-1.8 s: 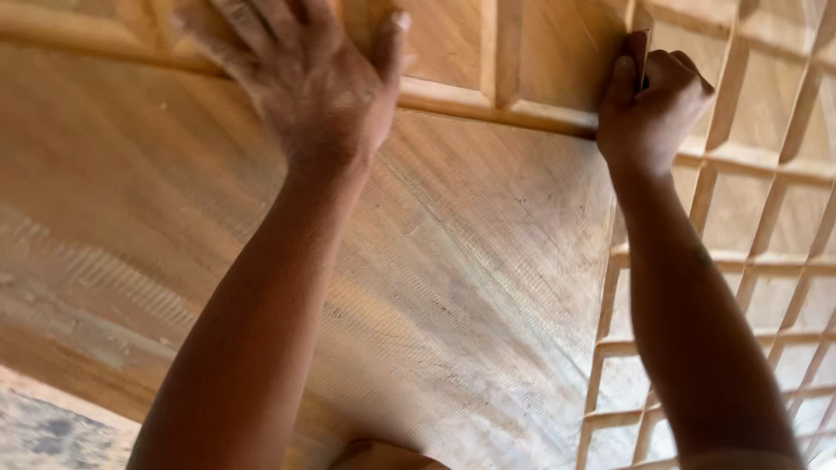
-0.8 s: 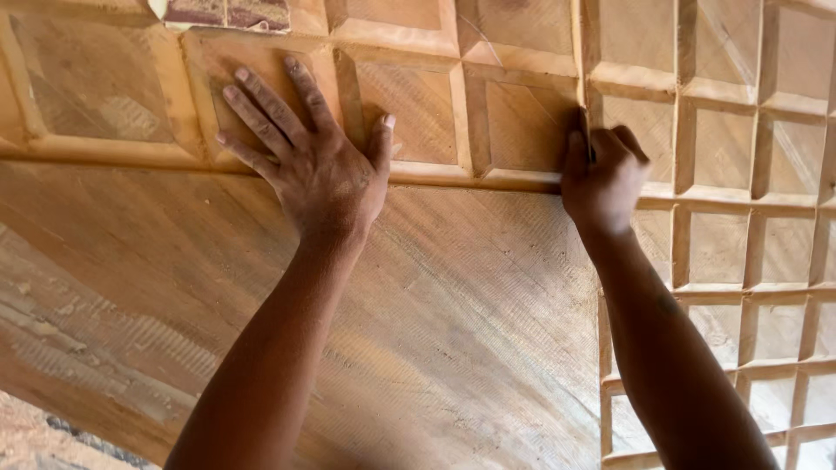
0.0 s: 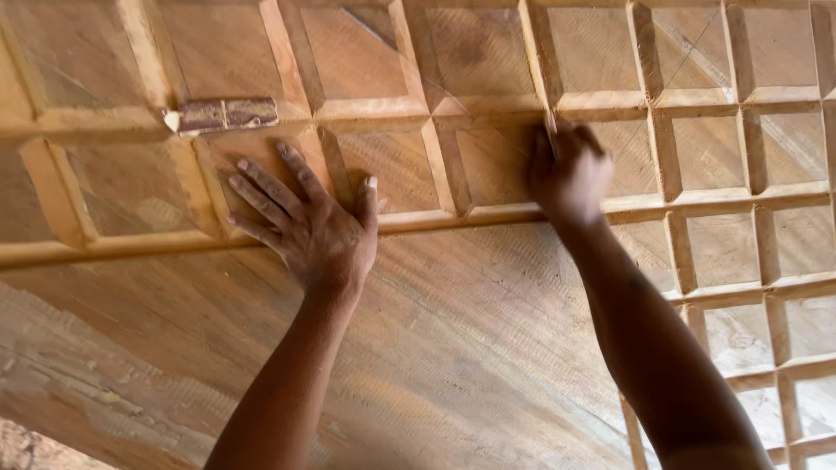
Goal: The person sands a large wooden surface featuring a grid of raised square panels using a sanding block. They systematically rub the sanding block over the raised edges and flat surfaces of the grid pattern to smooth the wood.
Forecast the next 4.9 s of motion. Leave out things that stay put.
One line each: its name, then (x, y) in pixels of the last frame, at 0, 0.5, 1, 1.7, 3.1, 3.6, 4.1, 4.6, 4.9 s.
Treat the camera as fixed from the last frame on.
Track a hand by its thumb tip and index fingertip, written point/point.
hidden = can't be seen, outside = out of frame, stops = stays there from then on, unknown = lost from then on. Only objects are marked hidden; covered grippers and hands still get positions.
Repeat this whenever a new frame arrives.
sanding block wrapped in maroon sandpaper: (547, 141) (529, 55) (523, 14) (547, 104) (583, 139) (579, 97) (572, 29) (575, 24) (651, 189)
left hand: (369, 178)/(278, 144) (374, 178)/(283, 144) (373, 175)/(281, 137) (378, 171)/(284, 130) (385, 178)/(293, 144) (395, 178)/(305, 143) (402, 194)/(316, 159) (404, 185)/(314, 151) (404, 188)/(320, 156)
right hand: (541, 114)/(545, 129) (539, 48)/(536, 65) (528, 11)/(541, 29) (540, 68)/(548, 92) (575, 115)/(597, 140) (577, 59)/(587, 100) (570, 30)/(584, 74) (578, 9)/(583, 41) (650, 176)/(649, 185)

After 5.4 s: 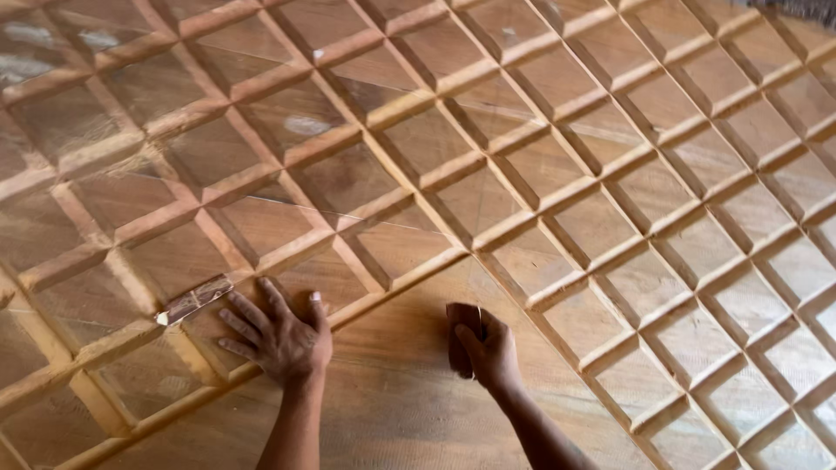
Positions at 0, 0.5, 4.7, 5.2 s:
sanding block wrapped in maroon sandpaper: (464, 337) (398, 272) (365, 238) (353, 218)
right hand: (462, 329)/(460, 322) (394, 268)/(405, 268) (368, 243)/(384, 248) (375, 242)/(391, 243)

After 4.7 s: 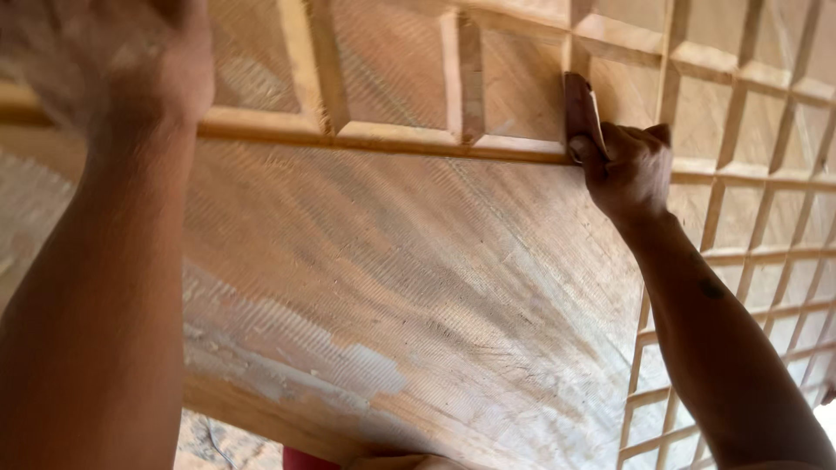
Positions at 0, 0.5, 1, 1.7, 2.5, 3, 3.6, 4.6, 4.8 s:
sanding block wrapped in maroon sandpaper: (583, 115) (592, 75) (605, 115) outside outside (609, 7) outside outside (611, 32)
right hand: (584, 124)/(593, 145) (596, 130)/(608, 145) (593, 115)/(600, 133) outside outside outside (648, 28)/outside outside outside

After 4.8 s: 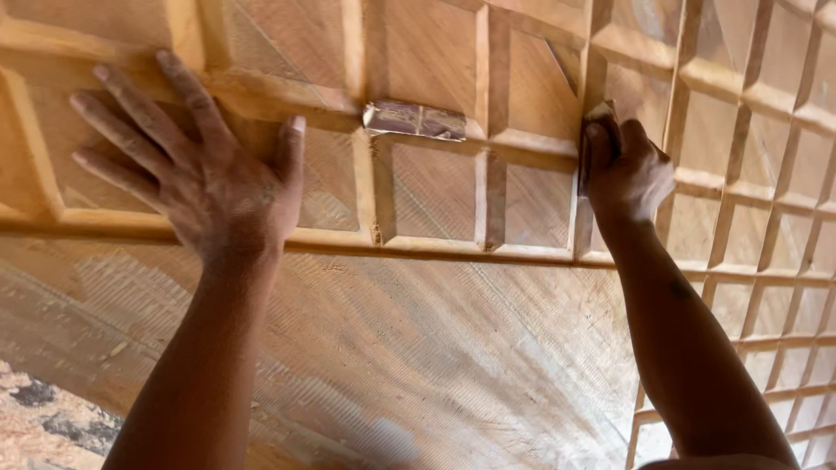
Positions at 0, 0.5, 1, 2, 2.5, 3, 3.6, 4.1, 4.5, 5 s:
sanding block wrapped in maroon sandpaper: (597, 144) (601, 79) (606, 35) (592, 194) (592, 167) (604, 159) (597, 190) (593, 184) (599, 181) (599, 148)
left hand: (293, 120)/(148, 56) (288, 120)/(143, 57) (291, 116)/(145, 57) (291, 105)/(143, 51) (293, 109)/(144, 46) (289, 104)/(123, 43) (293, 91)/(125, 25) (300, 93)/(139, 25) (303, 86)/(137, 20) (298, 82)/(137, 8)
right hand: (607, 81)/(616, 107) (604, 59)/(614, 97) (615, 11)/(623, 51) (594, 156)/(604, 182) (595, 141)/(606, 173) (602, 157)/(602, 142) (595, 191)/(609, 162) (592, 214)/(608, 173) (583, 218)/(623, 161) (588, 186)/(611, 122)

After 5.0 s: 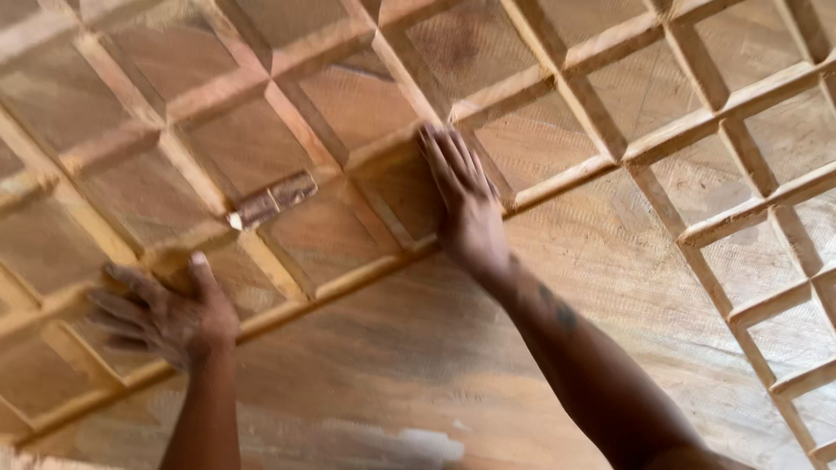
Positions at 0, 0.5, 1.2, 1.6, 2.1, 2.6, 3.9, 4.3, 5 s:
sanding block wrapped in maroon sandpaper: (439, 153) (427, 139) (384, 63) (389, 80) (391, 72) (363, 57) (378, 53) (381, 55) (433, 154)
left hand: (197, 241)/(99, 257) (185, 240)/(77, 261) (194, 245)/(89, 257) (190, 249)/(87, 264) (192, 251)/(85, 264) (189, 250)/(84, 266) (193, 246)/(93, 256) (196, 247)/(92, 252) (189, 242)/(83, 252)
right hand: (458, 183)/(425, 132) (412, 247)/(413, 153) (368, 191)/(362, 79) (380, 202)/(365, 89) (374, 185)/(354, 76) (370, 178)/(349, 65) (351, 170)/(349, 42) (360, 178)/(347, 72) (400, 233)/(403, 128)

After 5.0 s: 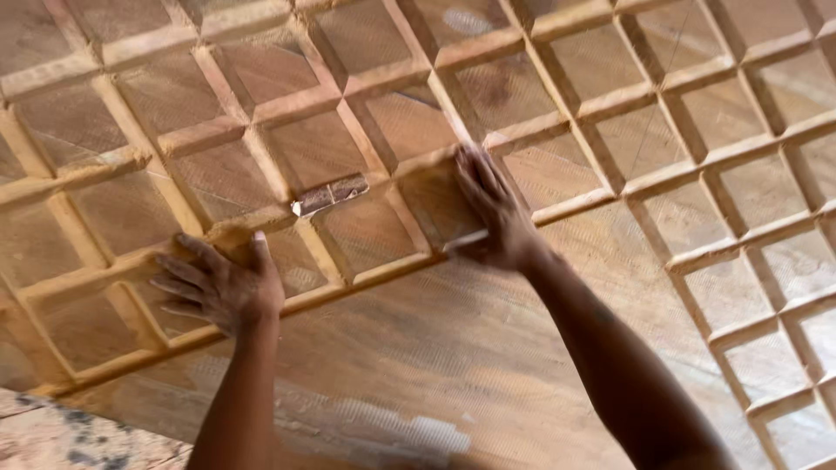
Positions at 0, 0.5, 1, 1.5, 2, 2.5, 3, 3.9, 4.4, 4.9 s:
sanding block wrapped in maroon sandpaper: (473, 167) (528, 214) (460, 389) (393, 281) (463, 199) (475, 195) (446, 152) (446, 158) (460, 156) (469, 202)
left hand: (264, 239)/(180, 244) (259, 253)/(171, 262) (469, 427)/(471, 395) (393, 284)/(379, 266) (458, 205)/(479, 196) (469, 210)/(474, 203) (466, 172)/(462, 170) (459, 178)/(459, 179) (476, 185)/(475, 186) (472, 203)/(471, 199)
right hand: (442, 235)/(451, 145) (529, 244)/(537, 226) (462, 417)/(455, 400) (560, 328)/(605, 328) (598, 271)/(635, 295) (587, 261)/(628, 287) (589, 256)/(632, 282) stops

